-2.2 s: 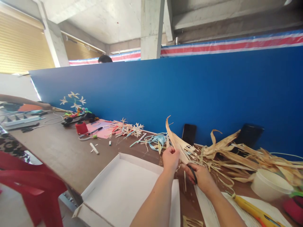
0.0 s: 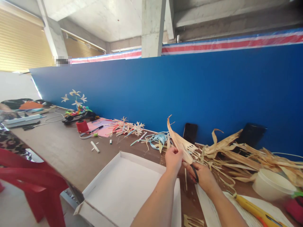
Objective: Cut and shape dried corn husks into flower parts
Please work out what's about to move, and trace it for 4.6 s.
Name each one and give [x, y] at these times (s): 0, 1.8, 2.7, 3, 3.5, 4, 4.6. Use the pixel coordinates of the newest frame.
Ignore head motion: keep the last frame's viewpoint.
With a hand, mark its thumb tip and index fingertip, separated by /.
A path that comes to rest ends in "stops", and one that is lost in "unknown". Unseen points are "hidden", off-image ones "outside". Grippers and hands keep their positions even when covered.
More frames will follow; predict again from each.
fringed dried corn husk: [180, 144] [195, 148] [187, 146] [190, 147] [193, 145] stops
black-handled scissors: [192, 166] [205, 161] [204, 160] [207, 160] stops
left hand: [181, 151]/[181, 154] [190, 157]/[190, 158] [186, 156]/[187, 158] [184, 155]/[186, 156] [192, 159]/[188, 159] [187, 155]/[187, 159] [186, 154]/[187, 159]
right hand: [184, 164]/[190, 176] [195, 160]/[196, 155] stops

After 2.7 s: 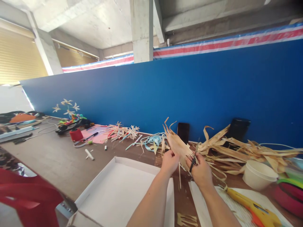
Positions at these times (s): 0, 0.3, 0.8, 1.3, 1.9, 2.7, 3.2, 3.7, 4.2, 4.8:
fringed dried corn husk: [178, 145] [181, 146] [184, 143] [185, 144] [185, 144] [184, 145] [184, 145] [181, 144] [173, 141] [172, 140]
black-handled scissors: [194, 158] [197, 157] [200, 158] [199, 157] [198, 158] [207, 158] [209, 158] [209, 158] [211, 156] [212, 157]
left hand: [178, 155]/[179, 157] [177, 154]/[178, 155] [183, 157]/[180, 158] [178, 154]/[179, 158] [178, 153]/[179, 158] [176, 153]/[177, 157] [176, 152]/[176, 157] [174, 152]/[175, 155] [168, 150]/[170, 151] [168, 151]/[169, 150]
right hand: [187, 158]/[190, 152] [188, 159]/[190, 154] [189, 158]/[191, 152] [188, 158]/[189, 153] [187, 158]/[189, 154] [194, 155]/[197, 151] [196, 155]/[200, 151] [196, 154]/[199, 151] [201, 153]/[201, 151] [201, 153]/[202, 153]

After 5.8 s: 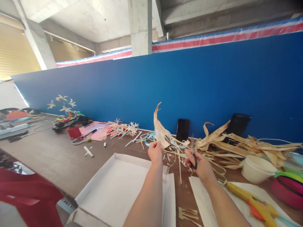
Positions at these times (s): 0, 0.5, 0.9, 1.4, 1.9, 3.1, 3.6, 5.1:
fringed dried corn husk: [161, 131] [157, 131] [170, 131] [172, 131] [169, 132] [168, 131] [172, 131] [178, 135]
black-handled scissors: [194, 156] [181, 166] [180, 163] [183, 159] [185, 158] [182, 160] [183, 159] [186, 158]
left hand: [160, 142]/[160, 143] [158, 141]/[160, 143] [165, 142]/[166, 144] [169, 143]/[170, 145] [170, 143]/[170, 145] [166, 141]/[167, 144] [170, 143]/[170, 146] [173, 146]/[174, 148]
right hand: [186, 152]/[185, 152] [176, 163]/[175, 168] [174, 162]/[175, 168] [177, 159]/[178, 164] [179, 158]/[182, 165] [175, 162]/[175, 161] [177, 160]/[176, 159] [178, 159]/[179, 162]

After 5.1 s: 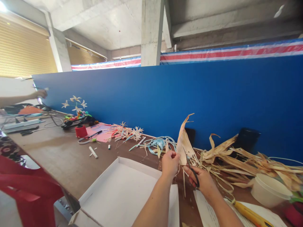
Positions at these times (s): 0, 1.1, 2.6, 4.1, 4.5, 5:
black-handled scissors: [191, 169] [191, 171] [192, 170] [187, 171] [186, 171] [184, 173]
left hand: [179, 155]/[179, 157] [177, 154]/[178, 155] [177, 154]/[178, 156] [172, 150]/[174, 152] stops
right hand: [184, 170]/[184, 172] [184, 169]/[187, 179] [185, 170]/[191, 180] [182, 171]/[182, 178] [180, 172]/[183, 182] [179, 172]/[181, 183]

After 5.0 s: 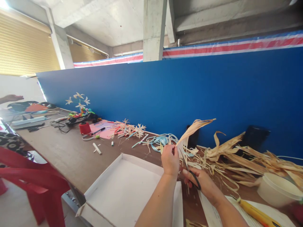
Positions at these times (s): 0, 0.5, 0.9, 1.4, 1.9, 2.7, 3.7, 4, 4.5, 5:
fringed dried corn husk: [185, 139] [185, 139] [182, 137] [180, 137] [182, 138] [183, 139] [184, 140] [183, 141] [180, 142] [180, 142]
black-handled scissors: [189, 170] [190, 170] [190, 169] [191, 169] [191, 169] [193, 168] stops
left hand: [175, 147]/[177, 148] [176, 147]/[178, 148] [174, 147]/[176, 149] [174, 147]/[176, 149] [176, 148]/[178, 150] [179, 149]/[180, 152] [185, 153]/[184, 156] [184, 150]/[184, 152] stops
right hand: [183, 169]/[185, 180] [183, 171]/[188, 178] [183, 170]/[184, 174] [184, 170]/[183, 170] [185, 171]/[183, 169] [186, 169]/[184, 167] [188, 167]/[186, 168] [187, 168]/[185, 168] [187, 168]/[186, 169] [186, 167]/[188, 175]

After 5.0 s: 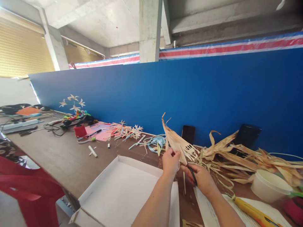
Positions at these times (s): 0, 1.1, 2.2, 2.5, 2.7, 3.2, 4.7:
fringed dried corn husk: [176, 143] [176, 142] [180, 145] stops
black-handled scissors: [188, 166] [189, 166] [193, 169] [192, 168] [192, 168] [193, 170] [201, 163]
right hand: [182, 167]/[184, 175] [183, 167]/[187, 176] [185, 167]/[191, 176] [185, 168]/[190, 175] [185, 167]/[190, 176] [185, 168]/[188, 175] [191, 162]/[192, 156]

